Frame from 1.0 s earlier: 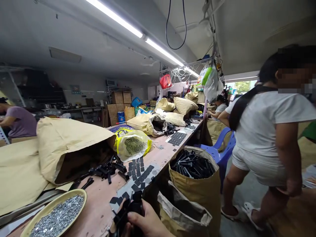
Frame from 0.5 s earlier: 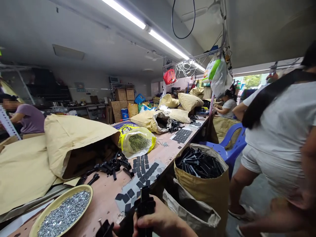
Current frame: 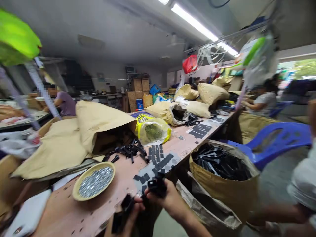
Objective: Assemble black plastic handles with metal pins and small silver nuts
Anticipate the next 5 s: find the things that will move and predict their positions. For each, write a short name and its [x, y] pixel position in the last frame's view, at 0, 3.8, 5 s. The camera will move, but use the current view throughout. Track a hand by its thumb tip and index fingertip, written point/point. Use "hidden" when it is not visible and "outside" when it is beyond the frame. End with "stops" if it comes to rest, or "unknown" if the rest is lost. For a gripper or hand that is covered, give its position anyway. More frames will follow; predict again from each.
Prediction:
black handle with metal pin: hidden [128, 187] [137, 198]
right hand: [148, 193]/[149, 190] [129, 185]/[127, 189] [134, 200]/[129, 198]

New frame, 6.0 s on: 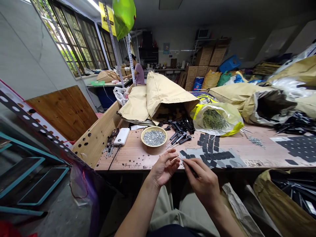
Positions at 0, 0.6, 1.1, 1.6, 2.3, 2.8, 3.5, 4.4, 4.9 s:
black handle with metal pin: [191, 168] [190, 167] [190, 167] [189, 167] [190, 168] [191, 168] [223, 159] [222, 162] [254, 183]
left hand: [177, 155]/[174, 150] [178, 153]/[173, 150] [178, 155]/[173, 147] [177, 155]/[171, 146] [181, 158]/[175, 148] [183, 159]/[177, 150] [177, 161]/[170, 146] [154, 140]/[154, 140] [153, 141]/[153, 140]
right hand: [186, 166]/[182, 161] [185, 165]/[182, 161] [186, 164]/[183, 162] [184, 164]/[182, 162] [187, 167]/[183, 166] [188, 167]/[186, 167] [219, 157]/[219, 158] [217, 160]/[217, 162] [249, 178]/[249, 178]

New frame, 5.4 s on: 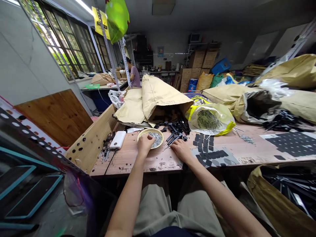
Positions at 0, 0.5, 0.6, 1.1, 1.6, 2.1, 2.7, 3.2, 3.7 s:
black handle with metal pin: [173, 144] [177, 154] [177, 155] [178, 158] [177, 159] [182, 161] [227, 156] [223, 157] [214, 154]
left hand: [154, 140]/[154, 141] [166, 150]/[162, 143] [167, 151]/[163, 143] [170, 153]/[164, 142] [172, 154]/[167, 143] [176, 157]/[171, 144] [148, 140]/[148, 138] [152, 142]/[152, 143] unknown
right hand: [173, 146]/[171, 149] [174, 154]/[170, 152] [173, 156]/[169, 155] [175, 157]/[171, 156] [175, 158]/[174, 160] [179, 160]/[177, 161] [220, 155]/[219, 157] [218, 156]/[217, 158] [212, 153]/[211, 154]

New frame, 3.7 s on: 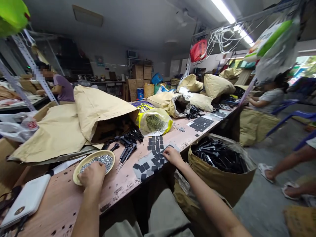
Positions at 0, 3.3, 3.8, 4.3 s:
black handle with metal pin: hidden [128, 156] [129, 161] [155, 171]
right hand: [165, 155]/[164, 156] [128, 156]/[128, 156] [127, 164]/[125, 160] [152, 173]/[149, 170]

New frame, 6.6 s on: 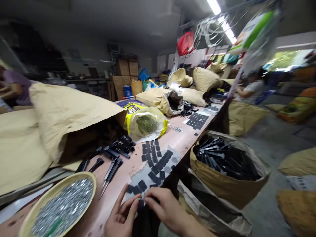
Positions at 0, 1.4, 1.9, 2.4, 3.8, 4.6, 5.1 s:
black handle with metal pin: [151, 198] hidden hidden [199, 176] hidden hidden hidden
black handle with metal pin: hidden hidden hidden hidden [106, 189] [124, 229] [127, 226]
left hand: [138, 199]/[125, 186] [67, 226]/[70, 222] [71, 225]/[75, 221] [71, 232]/[67, 224] outside/[70, 230] outside/[86, 214] [109, 234]/[93, 208]

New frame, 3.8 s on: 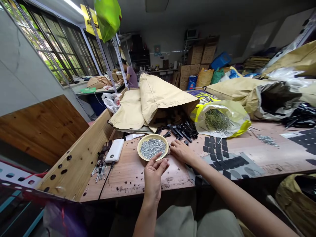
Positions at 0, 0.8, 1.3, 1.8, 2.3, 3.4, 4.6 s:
black handle with metal pin: [173, 147] [196, 173] [197, 173] [244, 163] [233, 167] hidden hidden
black handle with metal pin: hidden [177, 141] [177, 141] [177, 141] [177, 141] [177, 141] [199, 168]
left hand: [167, 159]/[161, 153] [182, 165]/[170, 150] [187, 167]/[173, 150] [168, 158]/[163, 148] [157, 148]/[155, 147] [168, 153]/[165, 150] [192, 164]/[180, 151]
right hand: [172, 151]/[172, 152] [192, 172]/[189, 171] [196, 173]/[193, 175] [237, 164]/[234, 164] [234, 165]/[232, 167] [188, 153]/[184, 153] [203, 171]/[199, 171]

